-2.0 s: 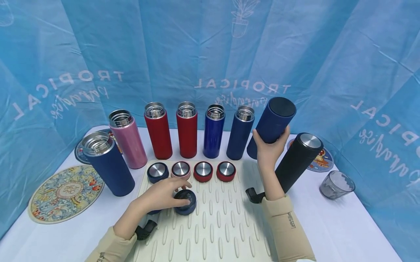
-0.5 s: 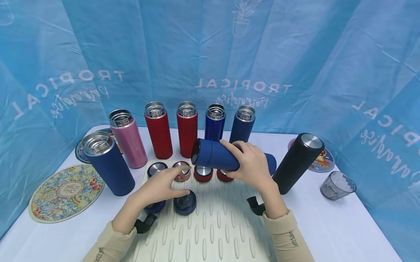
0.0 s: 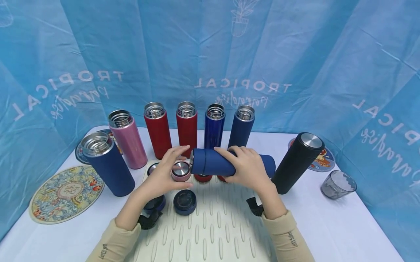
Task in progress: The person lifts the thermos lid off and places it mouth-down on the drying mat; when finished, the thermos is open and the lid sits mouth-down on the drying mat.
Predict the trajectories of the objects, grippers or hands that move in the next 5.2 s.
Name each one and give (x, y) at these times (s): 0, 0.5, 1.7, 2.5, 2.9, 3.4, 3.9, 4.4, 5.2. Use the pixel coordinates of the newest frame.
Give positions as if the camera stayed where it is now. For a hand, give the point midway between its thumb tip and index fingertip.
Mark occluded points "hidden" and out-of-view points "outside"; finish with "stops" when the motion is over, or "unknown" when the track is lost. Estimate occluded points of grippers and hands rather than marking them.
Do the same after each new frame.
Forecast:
matte blue thermos body: (238, 164) (232, 169) (224, 169) (229, 169) (228, 169) (231, 169) (230, 170) (231, 170) (232, 168)
matte blue thermos lid: (198, 162) (192, 169) (182, 172) (187, 171) (185, 171) (188, 170) stops
right hand: (214, 163) (209, 170) (201, 171) (205, 170) stops

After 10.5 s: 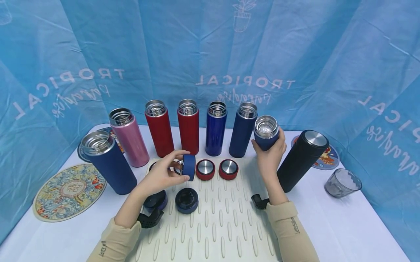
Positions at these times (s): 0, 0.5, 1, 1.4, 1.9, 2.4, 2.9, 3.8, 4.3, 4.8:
matte blue thermos body: (266, 140) (269, 141) (275, 139) stops
matte blue thermos lid: (188, 167) (189, 168) (190, 169) (191, 170) (193, 175) (207, 189) (211, 198) stops
left hand: (185, 165) (187, 165) (188, 166) (188, 167) (192, 172) (208, 188) (212, 196) stops
right hand: (261, 134) (264, 135) (274, 130) (276, 130) (278, 128) (270, 125) (301, 130) (314, 147) (292, 162) (286, 160)

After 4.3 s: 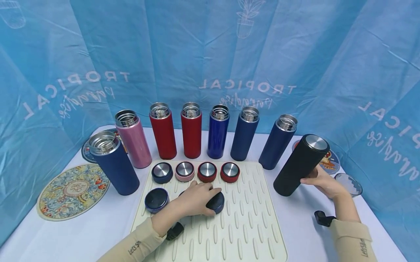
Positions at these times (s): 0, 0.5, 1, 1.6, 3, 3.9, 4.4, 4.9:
black thermos body: (299, 168) (298, 168) (295, 168) (269, 170) (245, 183) (244, 177) (238, 177) (238, 178)
black thermos lid with steel top: (316, 145) (315, 145) (309, 143) (248, 154) (205, 177) (203, 174) (197, 175) (197, 175)
left hand: (214, 201) (214, 201) (215, 200) (208, 182) (202, 175) (202, 169) (194, 163) (192, 162)
right hand: (293, 166) (287, 163) (283, 165) (256, 168) (222, 181) (222, 176) (215, 176) (215, 177)

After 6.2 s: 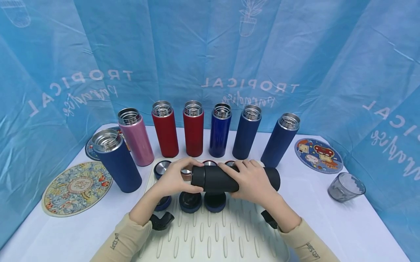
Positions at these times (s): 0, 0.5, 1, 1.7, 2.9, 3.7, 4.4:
left hand: (199, 176) (199, 172) (198, 169) (198, 173) (197, 170) (194, 170) (192, 165)

